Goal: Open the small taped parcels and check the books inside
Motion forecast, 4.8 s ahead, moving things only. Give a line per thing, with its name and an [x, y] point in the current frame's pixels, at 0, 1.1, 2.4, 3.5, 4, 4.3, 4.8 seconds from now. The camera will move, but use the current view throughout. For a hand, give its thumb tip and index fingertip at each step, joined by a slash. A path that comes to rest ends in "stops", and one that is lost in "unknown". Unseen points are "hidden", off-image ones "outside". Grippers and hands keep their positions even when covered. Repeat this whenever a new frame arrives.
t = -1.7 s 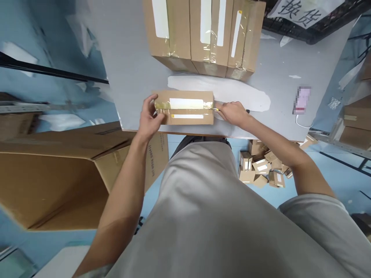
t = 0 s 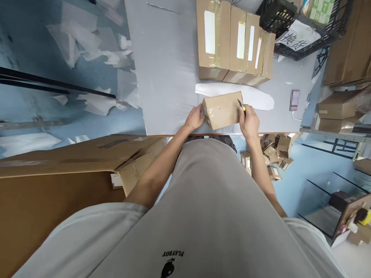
yellow and black utility knife: [242, 107] [214, 117] [211, 126] [241, 125] [242, 124] [240, 121] [239, 122]
right hand: [242, 107]/[239, 107] [213, 118]/[210, 117] [215, 130]/[213, 131] [237, 124]/[236, 130] [241, 125]/[239, 121] [240, 122]/[238, 118] [239, 123]/[238, 123]

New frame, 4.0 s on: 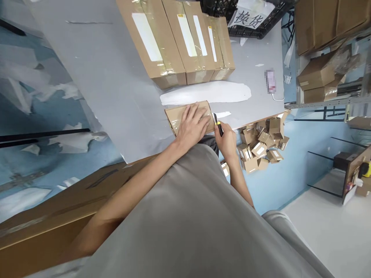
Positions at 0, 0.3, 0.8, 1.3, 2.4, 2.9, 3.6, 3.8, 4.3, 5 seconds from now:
small taped cardboard box: [189, 119] [188, 119] [189, 120] [182, 121] [198, 119] [196, 120] [197, 120] [198, 120] [197, 120] [182, 124]
yellow and black utility knife: [219, 125] [216, 123] [214, 124] [225, 129] [227, 108] [189, 125] [192, 124] [204, 122] [239, 115] [227, 117]
left hand: [209, 124]/[213, 120] [210, 124]/[213, 120] [210, 125]/[212, 120] [202, 126]/[202, 117] [181, 129]/[176, 116] [181, 131]/[176, 116] [181, 130]/[176, 115] [180, 130]/[175, 115] [179, 129]/[173, 116] [157, 127]/[148, 119]
right hand: [217, 126]/[215, 123] [214, 124]/[212, 120] [214, 126]/[214, 125] [221, 129]/[221, 131] [222, 108]/[223, 113] [185, 127]/[190, 125] [187, 123]/[184, 122] [193, 121]/[191, 122] [228, 118]/[227, 117] [219, 117]/[221, 119]

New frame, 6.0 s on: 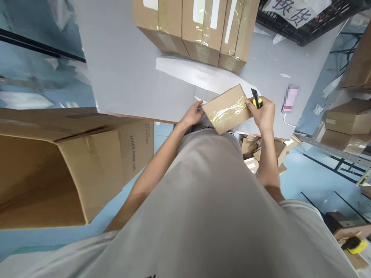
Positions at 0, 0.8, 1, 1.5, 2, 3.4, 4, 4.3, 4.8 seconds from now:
small taped cardboard box: [227, 110] [225, 107] [225, 108] [224, 108] [227, 113] [228, 111] [217, 115] [213, 113] [211, 114]
yellow and black utility knife: [257, 100] [217, 124] [217, 123] [213, 125] [217, 129] [258, 112] [242, 124] [246, 123] [239, 117]
left hand: [209, 111]/[207, 102] [211, 109]/[207, 103] [210, 109]/[206, 103] [210, 107]/[206, 101] [210, 109]/[209, 105] [210, 105]/[209, 104] [207, 103]/[210, 99] [229, 115]/[234, 115] [228, 115]/[233, 115]
right hand: [246, 98]/[248, 101] [217, 126]/[216, 125] [216, 125]/[215, 125] [219, 128]/[214, 129] [223, 133]/[222, 134] [251, 111]/[250, 117] [234, 118]/[236, 127] [241, 119]/[238, 116] [236, 118]/[234, 115]

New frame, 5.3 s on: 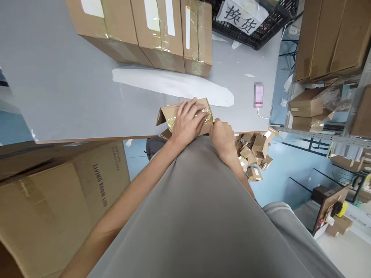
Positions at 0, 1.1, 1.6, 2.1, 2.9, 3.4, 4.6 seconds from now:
small taped cardboard box: [187, 118] [185, 122] [156, 116] [155, 106] stops
yellow and black utility knife: [214, 123] [224, 118] [199, 118] [199, 113] [216, 109] [208, 107] [206, 112]
left hand: [205, 117]/[209, 116] [175, 129]/[146, 112] [111, 119]/[108, 115] [135, 102]/[130, 104] [92, 109]/[98, 105] [105, 110]/[109, 104] [132, 137]/[104, 108]
right hand: [215, 123]/[213, 123] [218, 113]/[218, 118] [189, 108]/[193, 114] [189, 100]/[190, 105] [212, 112]/[217, 109] [200, 103]/[202, 103] [173, 88]/[172, 83]

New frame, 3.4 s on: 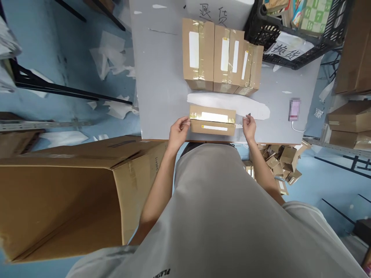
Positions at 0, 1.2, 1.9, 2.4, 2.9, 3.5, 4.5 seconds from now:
yellow and black utility knife: [249, 120] [249, 128] stops
left hand: [190, 122]/[189, 118] [197, 140]/[185, 120] [207, 133]/[208, 130] [186, 128]/[183, 131] [210, 126]/[208, 121] [202, 126]/[203, 126] [201, 121]/[203, 122]
right hand: [243, 117]/[244, 116] [227, 106]/[226, 102] [224, 132]/[222, 131] [243, 131]/[241, 130] [233, 129]/[230, 131] [229, 129]/[230, 129] [240, 137]/[241, 141]

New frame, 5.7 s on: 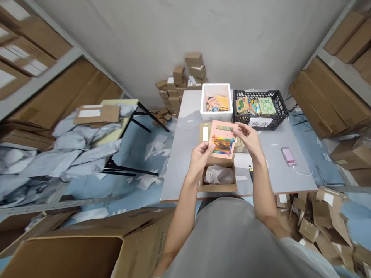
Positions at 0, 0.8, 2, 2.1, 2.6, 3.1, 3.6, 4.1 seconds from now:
small pink book: [223, 140] [229, 122] [236, 128] [237, 128] [232, 130] [241, 128] [230, 131] [227, 130]
left hand: [216, 145]/[216, 146] [231, 140]/[226, 140] [239, 158]/[241, 153] [233, 155]/[233, 149] [225, 145]/[221, 143] [240, 149]/[243, 145] [223, 139]/[217, 136] [234, 146]/[234, 140]
right hand: [231, 130]/[232, 127] [233, 137]/[229, 131] [234, 145]/[228, 143] [243, 140]/[233, 143] [240, 135]/[233, 131] [243, 133]/[235, 133] [237, 131]/[235, 125] [238, 135]/[229, 136]

